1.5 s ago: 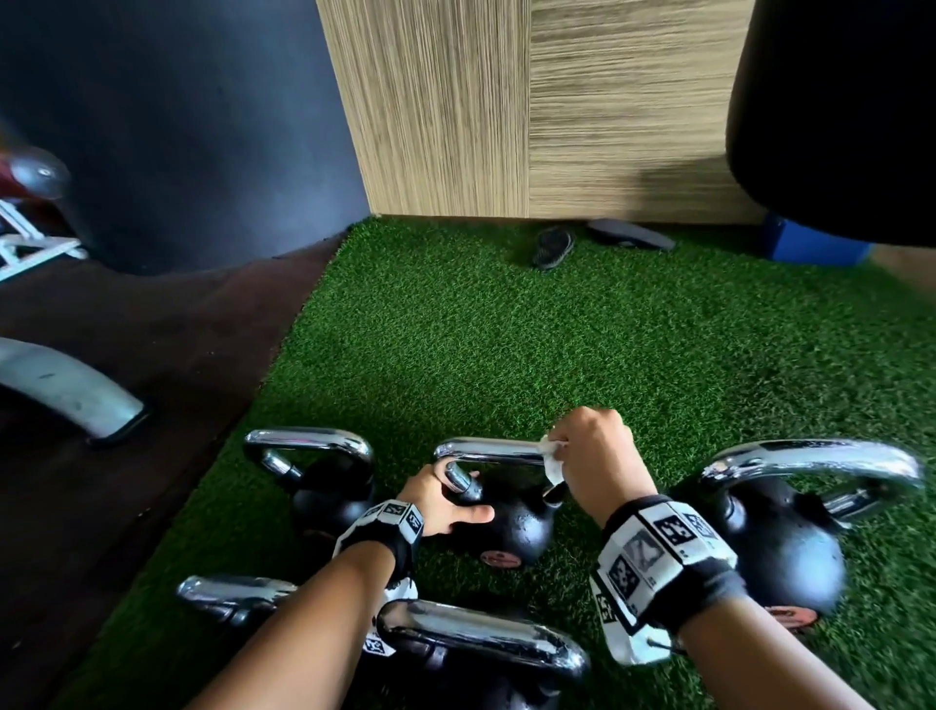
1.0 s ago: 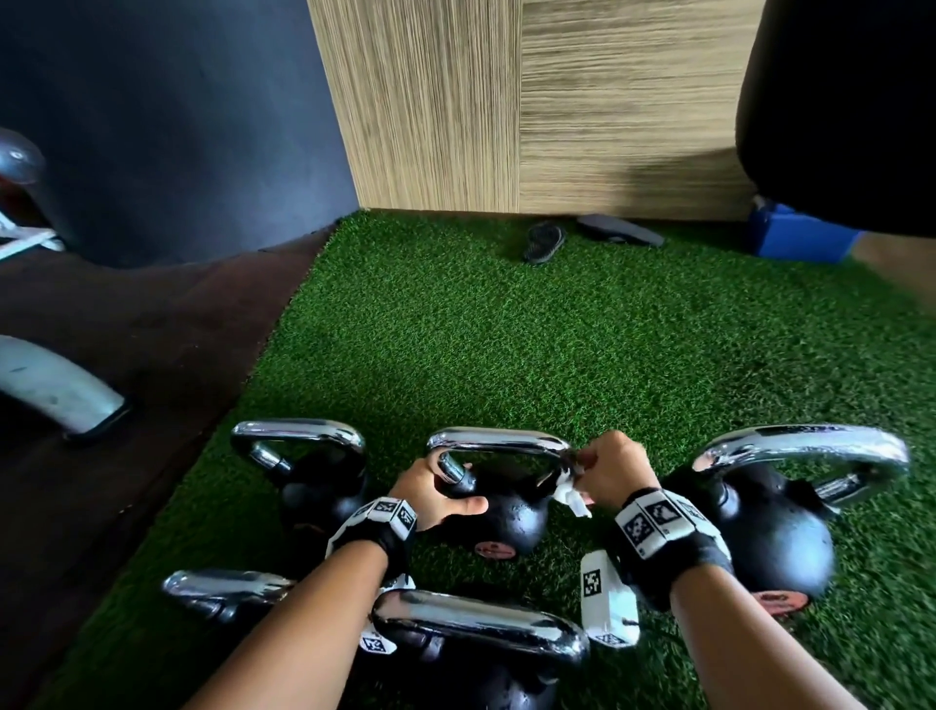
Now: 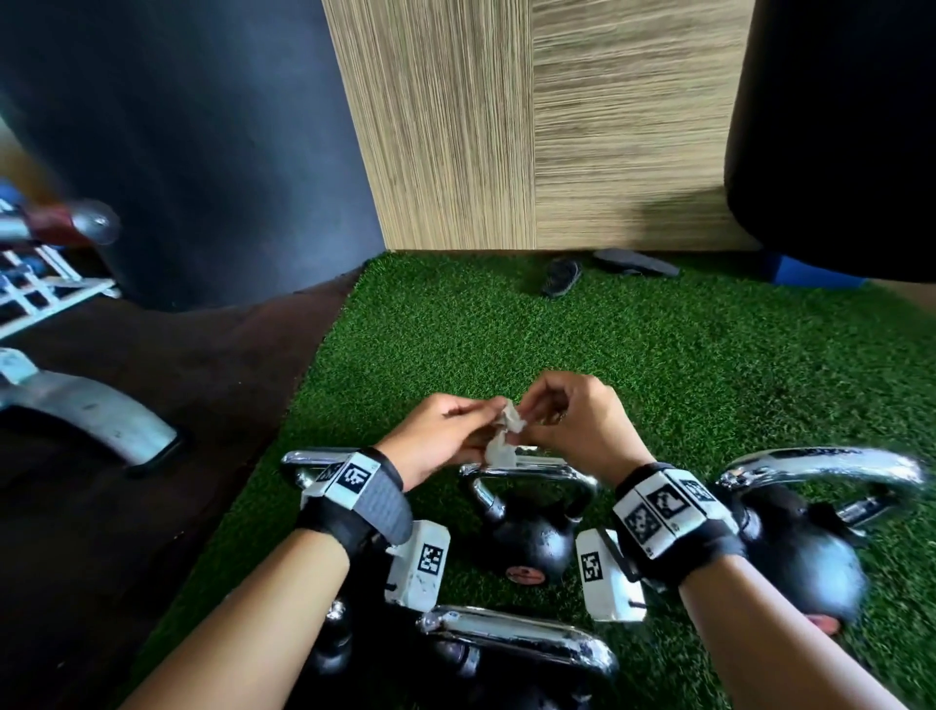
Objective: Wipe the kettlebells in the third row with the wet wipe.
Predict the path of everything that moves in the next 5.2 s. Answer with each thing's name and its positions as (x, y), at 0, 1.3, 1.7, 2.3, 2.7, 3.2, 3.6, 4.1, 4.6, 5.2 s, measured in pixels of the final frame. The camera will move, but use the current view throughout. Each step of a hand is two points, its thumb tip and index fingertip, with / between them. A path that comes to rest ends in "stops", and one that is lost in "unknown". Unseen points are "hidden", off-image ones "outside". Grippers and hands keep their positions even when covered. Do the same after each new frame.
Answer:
white wet wipe: (505, 436) (455, 487) (473, 516) (492, 492) (521, 480) (522, 474) (526, 438) (528, 480) (528, 543) (522, 549)
left hand: (503, 407)/(512, 415) (448, 477)/(460, 458) (470, 508)/(479, 495) (482, 489)/(484, 482) (517, 459)/(517, 448) (529, 463)/(521, 460) (517, 446)/(528, 435) (520, 493)/(520, 480) (526, 550)/(528, 533) (517, 547)/(526, 532)
right hand: (507, 439)/(523, 415) (554, 528)/(570, 510) (554, 526)/(571, 502) (573, 568)/(586, 540) (575, 547)/(566, 551) (538, 531)/(550, 511) (540, 535)/(550, 497) (541, 539)/(550, 503) (542, 537)/(551, 501) (546, 535)/(548, 510)

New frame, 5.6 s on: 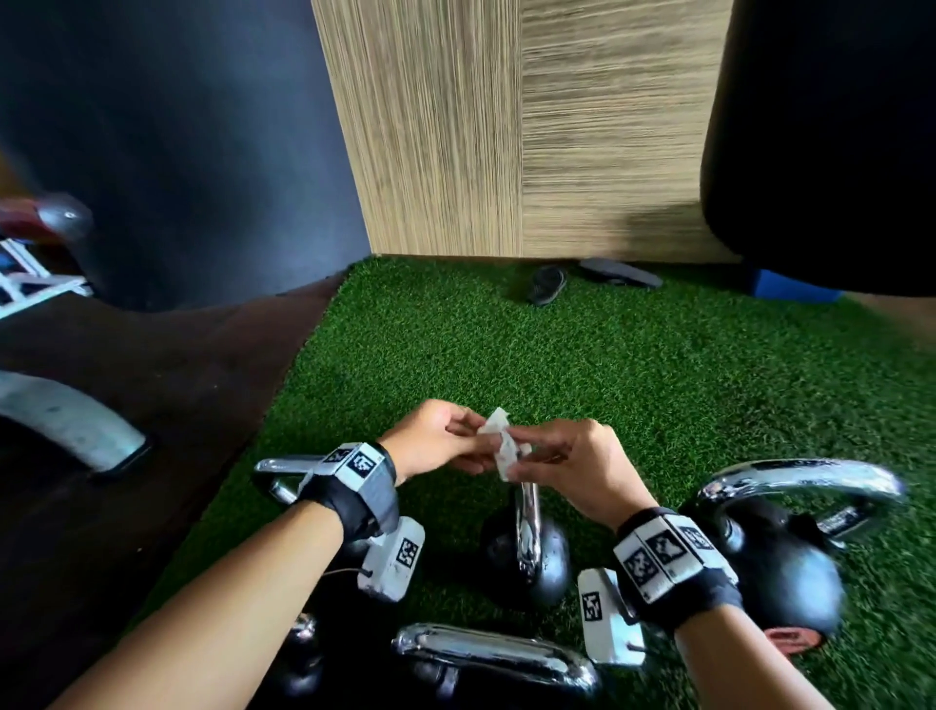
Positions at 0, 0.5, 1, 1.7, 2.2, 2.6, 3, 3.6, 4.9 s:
white wet wipe: (500, 441) (563, 468) (540, 478) (535, 454) (528, 502) (537, 530) (539, 536) hidden (511, 450)
left hand: (502, 445)/(492, 436) (489, 539)/(493, 469) (527, 582)/(516, 501) (531, 584)/(532, 517) (531, 574)/(559, 508) (531, 569)/(548, 538) (527, 578)/(531, 540) (521, 592)/(525, 544) (522, 597)/(518, 505)
right hand: (511, 472)/(509, 432) (562, 465)/(563, 463) (534, 477)/(533, 474) (537, 456)/(529, 443) (535, 509)/(542, 494) (534, 539)/(540, 523) (538, 529)/(524, 520) (526, 539)/(519, 543) (526, 467)/(535, 461)

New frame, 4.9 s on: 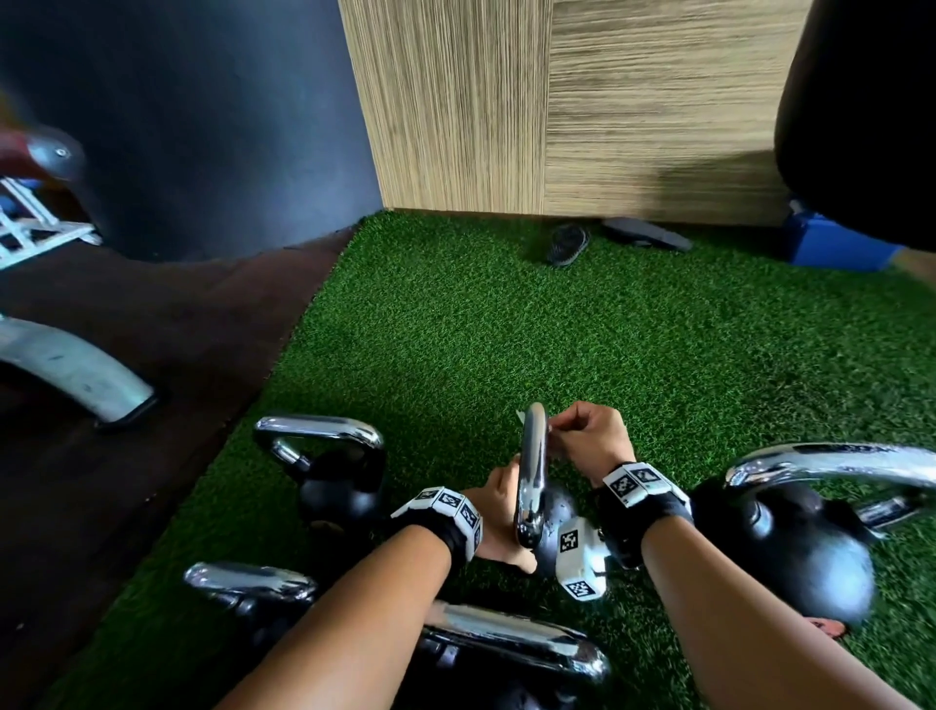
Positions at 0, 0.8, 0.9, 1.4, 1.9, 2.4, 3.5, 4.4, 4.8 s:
white wet wipe: (524, 419) (557, 502) (559, 518) (548, 527) (571, 483) (594, 441) (495, 656) (552, 646) (606, 671)
small black chrome-handled kettlebell: (537, 498) (537, 506) (536, 508) (535, 517) (535, 515) (533, 559) stops
left hand: (529, 569)/(528, 475) (499, 560)/(522, 480) (503, 519)/(515, 475) (503, 433)/(547, 415) (496, 457)/(480, 454) (419, 481)/(431, 437) outside/(439, 630) outside/(442, 617) outside/(448, 636)
right hand: (539, 437)/(549, 431) (551, 484)/(553, 483) (548, 507)/(553, 504) (509, 519)/(551, 503) (565, 484)/(578, 458) (602, 451)/(605, 450) (494, 655)/(481, 622) (571, 626)/(563, 621) (629, 656)/(614, 637)

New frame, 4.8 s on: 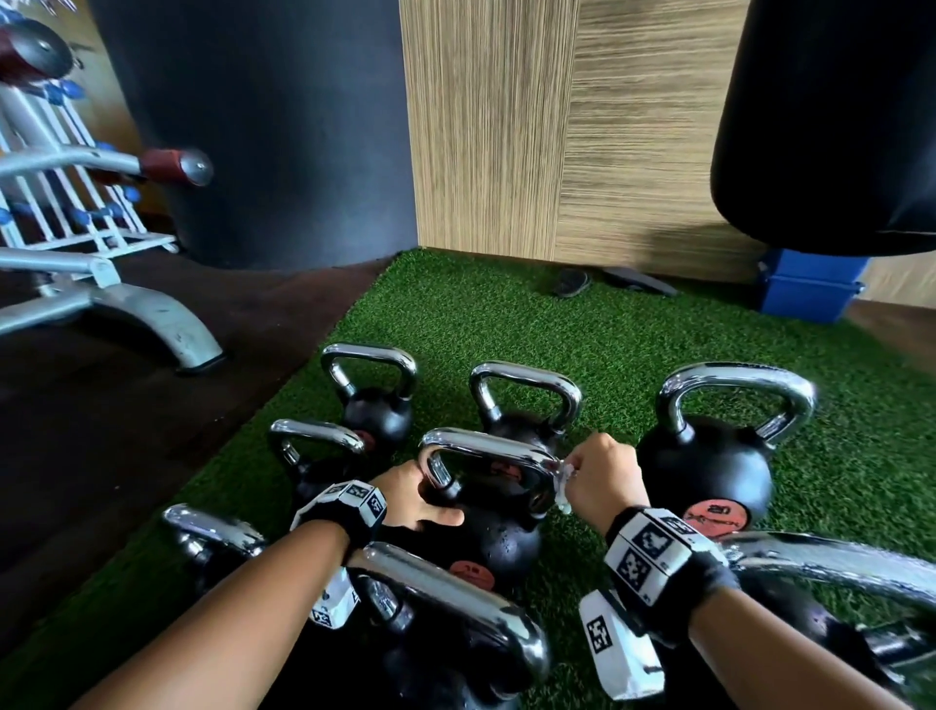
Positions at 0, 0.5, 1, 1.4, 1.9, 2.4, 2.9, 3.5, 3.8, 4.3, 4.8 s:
white wet wipe: (563, 486) (547, 520) (480, 426) (464, 416) (484, 448) (435, 432) (411, 455) (423, 484) (462, 460) (468, 445) (474, 429)
left hand: (465, 517)/(455, 483) (466, 522)/(459, 488) (455, 369)/(468, 379) (459, 403)/(473, 394) (494, 441)/(500, 429) (434, 422)/(448, 415) (415, 449)/(431, 442) (442, 473)/(430, 488) (470, 446)/(447, 456) (470, 432)/(484, 445) (477, 423)/(484, 413)
right hand: (578, 472)/(570, 467) (557, 510)/(554, 518) (480, 438)/(509, 408) (481, 417)/(509, 391) (500, 526)/(518, 510) (511, 515)/(530, 502) (511, 516)/(532, 497) (512, 539)/(533, 525) (510, 564)/(488, 546) (481, 513)/(509, 475) (482, 513)/(514, 475)

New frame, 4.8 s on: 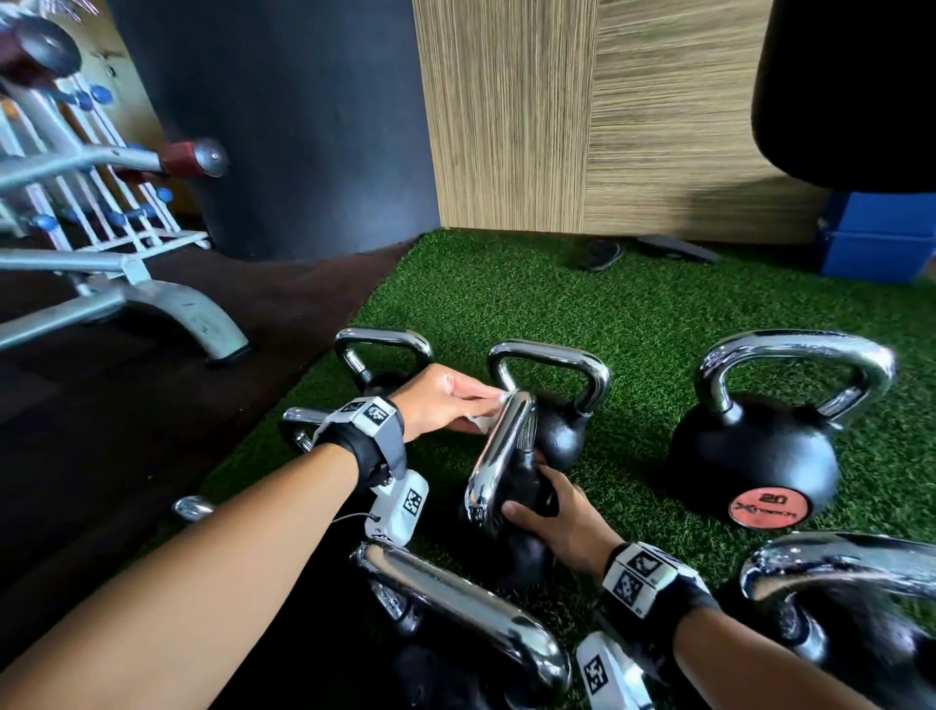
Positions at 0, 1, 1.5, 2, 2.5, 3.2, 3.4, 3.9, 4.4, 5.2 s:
white wet wipe: (490, 414) (440, 522) (457, 468) (490, 381) (544, 435) (538, 402) (517, 405) (496, 455) (487, 512) (496, 511)
left hand: (493, 407)/(500, 396) (453, 522)/(457, 498) (470, 473)/(468, 454) (485, 377)/(474, 368) (465, 543)/(517, 478) (494, 563)/(510, 528) (496, 560)/(516, 510) (490, 554)/(518, 501) (488, 557)/(487, 521) (485, 558)/(506, 523)
right hand: (501, 505)/(537, 462) (502, 508)/(534, 467) (528, 470)/(546, 449) (485, 392)/(498, 362) (539, 435)/(548, 425) (542, 405)/(540, 388) (530, 420)/(517, 404) (512, 460)/(494, 445) (495, 518)/(504, 508) (510, 508)/(482, 515)

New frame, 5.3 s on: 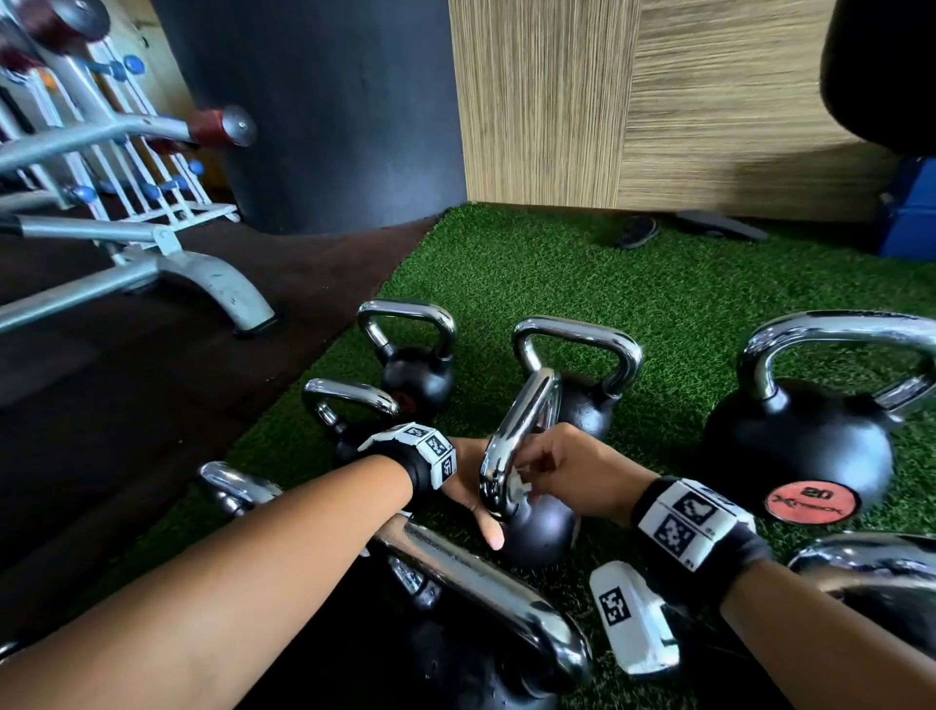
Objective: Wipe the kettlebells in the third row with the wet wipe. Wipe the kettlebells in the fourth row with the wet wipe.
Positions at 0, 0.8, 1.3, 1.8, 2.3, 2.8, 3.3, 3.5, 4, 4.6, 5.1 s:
white wet wipe: (516, 485) (546, 432) (557, 393) (559, 409) (567, 423) (576, 441) (587, 464) (591, 455) (494, 576) (479, 580) (482, 596)
left hand: (499, 534)/(519, 503) (501, 540)/(555, 482) (503, 539)/(533, 492) (477, 521)/(501, 487) (534, 475)/(494, 419) (470, 433)/(546, 395) (472, 416)/(553, 382) (418, 388)/(491, 365) (390, 672)/(426, 574) (437, 675)/(466, 555) (441, 664)/(463, 551)
right hand: (528, 490)/(504, 494) (532, 429)/(532, 425) (549, 389)/(560, 398) (544, 404)/(552, 424) (562, 383)/(526, 365) (579, 427)/(586, 422) (608, 452)/(608, 463) (605, 455)/(598, 414) (502, 586)/(469, 549) (483, 586)/(466, 531) (511, 586)/(490, 582)

